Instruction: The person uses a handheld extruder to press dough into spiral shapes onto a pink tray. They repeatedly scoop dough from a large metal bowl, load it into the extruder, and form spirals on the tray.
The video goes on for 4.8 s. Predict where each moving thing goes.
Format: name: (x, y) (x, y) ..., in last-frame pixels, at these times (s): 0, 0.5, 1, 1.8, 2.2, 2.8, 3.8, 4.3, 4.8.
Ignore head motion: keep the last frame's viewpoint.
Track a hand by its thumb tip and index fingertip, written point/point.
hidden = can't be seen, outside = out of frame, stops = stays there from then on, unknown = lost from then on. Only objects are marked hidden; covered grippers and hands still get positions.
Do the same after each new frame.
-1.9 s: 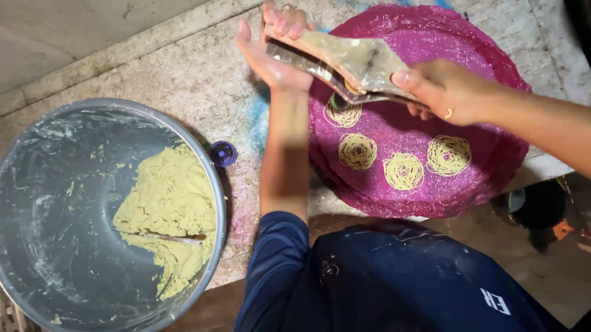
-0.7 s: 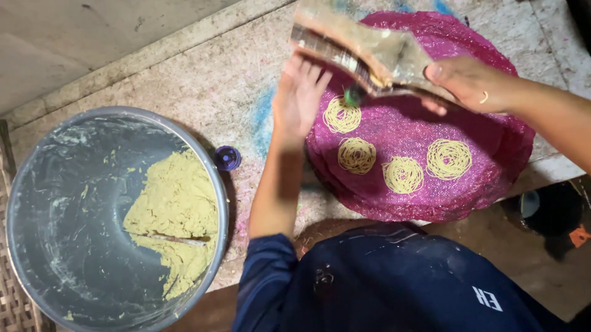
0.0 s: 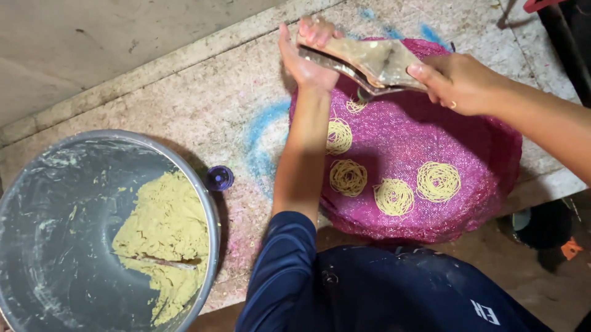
wooden handheld dough extruder: (374, 67) (374, 54) (379, 48) (410, 46) (378, 221) (285, 306) (244, 271) (18, 296) (60, 221)
flat wooden spatula: (162, 262) (162, 262) (162, 262) (162, 262) (162, 262) (162, 262) (162, 262) (162, 262) (147, 272)
left hand: (278, 24)/(301, 35) (274, 13)/(300, 21) (280, 2)/(305, 8) (350, 116)/(347, 76) (364, 218)/(376, 194) (233, 284)/(252, 261) (269, 290)/(250, 266) (62, 291)/(6, 281) (92, 232)/(54, 209)
right hand: (411, 66)/(422, 91) (416, 57)/(429, 86) (422, 49)/(438, 76) (446, 67)/(457, 89) (473, 280)/(496, 188) outside (373, 319)/(369, 307) (155, 289)/(152, 275) (165, 295)/(164, 282)

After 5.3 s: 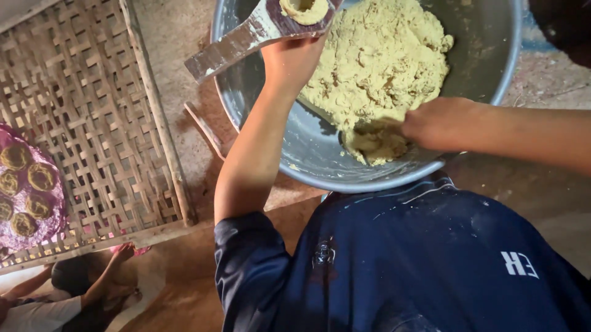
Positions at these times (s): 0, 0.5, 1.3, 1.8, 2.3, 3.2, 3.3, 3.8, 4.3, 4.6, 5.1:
wooden handheld dough extruder: (291, 16) (307, 15) (341, 8) outside (384, 22) (373, 41) (334, 4) outside outside outside outside
flat wooden spatula: (388, 127) (448, 114) (456, 20) outside (449, 32) (406, 62) (430, 19) (411, 1) (361, 94) (345, 104) (345, 104)
left hand: (326, 23)/(313, 4) (336, 26)/outside (369, 45)/(360, 12) outside (383, 47)/outside (381, 62)/(368, 21) (376, 50)/outside (380, 22)/outside outside (500, 100)/(512, 92) outside
right hand: (419, 137)/(407, 132) (497, 119)/(463, 108) (562, 53)/(538, 16) (471, 56)/(463, 15) (497, 40)/(489, 36) (507, 77)/(492, 58) (536, 59)/(521, 33) (447, 57)/(437, 18) (422, 105)/(410, 69) outside outside

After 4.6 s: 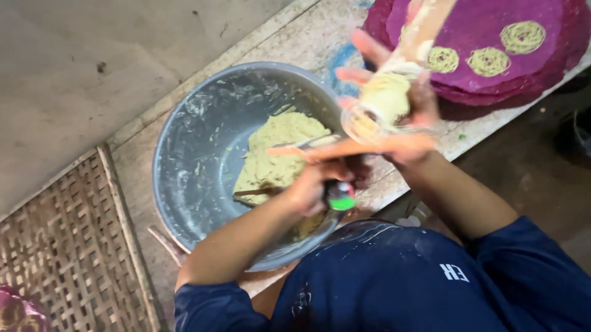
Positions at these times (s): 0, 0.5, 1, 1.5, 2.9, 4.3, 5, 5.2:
wooden handheld dough extruder: (365, 129) (583, 96) outside (561, 12) outside outside outside outside
left hand: (341, 170)/(351, 162) (550, 123)/(545, 97) (589, 53)/outside outside outside outside outside outside
right hand: (433, 83)/(389, 35) outside outside outside/(561, 63) outside/(542, 2) outside/(580, 3) outside outside

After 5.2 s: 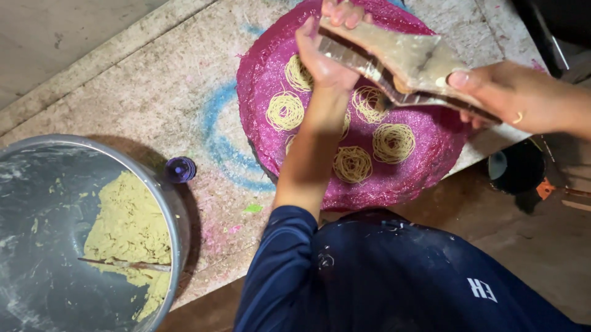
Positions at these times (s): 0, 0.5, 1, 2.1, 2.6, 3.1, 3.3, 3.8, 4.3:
wooden handheld dough extruder: (411, 69) (406, 59) (398, 53) (365, 24) (363, 6) outside (360, 1) outside (543, 42)
left hand: (308, 15)/(326, 17) (309, 0)/(329, 7) (358, 70)/(353, 52) outside outside outside outside (329, 47)/(338, 36) (341, 41)/(339, 41)
right hand: (448, 77)/(460, 115) (453, 70)/(465, 105) (448, 68)/(445, 94) (403, 18)/(418, 54) (407, 3)/(417, 39) outside/(433, 28) (409, 2)/(426, 31) outside/(439, 23) (566, 94)/(501, 80)

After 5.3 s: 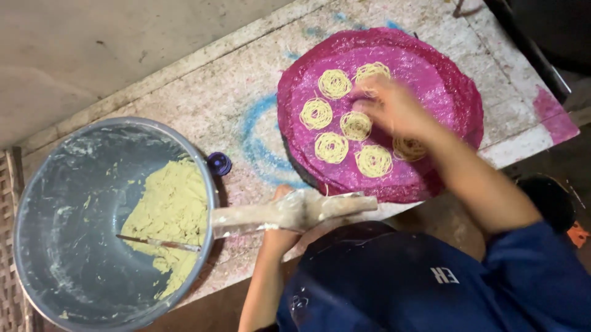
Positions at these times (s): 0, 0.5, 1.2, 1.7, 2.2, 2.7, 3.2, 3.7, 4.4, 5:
wooden handheld dough extruder: (295, 212) (256, 240) (266, 184) (277, 180) (113, 237) outside (58, 203) (221, 216) outside (581, 149)
yellow dough spiral: (373, 77) (375, 73) (440, 68) (428, 130) (280, 168) hidden hidden hidden hidden hidden
left hand: (306, 210)/(303, 203) (284, 239)/(263, 229) (280, 192)/(281, 188) (293, 185)/(306, 189) (140, 246)/(160, 253) (10, 271)/(33, 276) (88, 227)/(103, 223) (226, 237)/(237, 212) (351, 219)/(344, 209) (303, 143)/(304, 134)
right hand: (358, 115)/(358, 98) (379, 74)/(380, 67) (460, 61)/(448, 61) (444, 133)/(429, 123) (295, 170)/(290, 154) (134, 276)/(112, 272) (141, 265)/(142, 235) (279, 259)/(267, 213) (531, 198)/(545, 181) (530, 181)/(538, 166)

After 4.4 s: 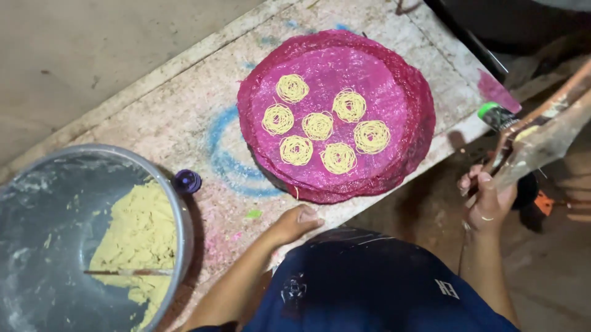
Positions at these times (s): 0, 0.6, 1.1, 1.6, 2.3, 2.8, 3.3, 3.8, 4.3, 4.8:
wooden handheld dough extruder: (531, 138) (518, 121) (513, 143) (460, 110) (347, 117) (338, 116) (337, 106) (341, 103) (350, 89) (380, 84)
left hand: (324, 218)/(317, 210) (269, 151)/(270, 142) (240, 121)/(238, 116) (280, 160)/(259, 140) (271, 80)/(286, 85) (274, 91)/(282, 101) (271, 79)/(278, 92) (280, 74)/(287, 86) (301, 105)/(316, 110) (310, 150)/(311, 128)
right hand: (481, 173)/(492, 155) (480, 157)/(486, 142) (477, 177)/(478, 166) (459, 155)/(434, 134) (380, 113)/(382, 144) (363, 109)/(385, 134) (369, 101)/(386, 122) (376, 98)/(392, 113) (387, 90)/(399, 116) (416, 93)/(402, 117)

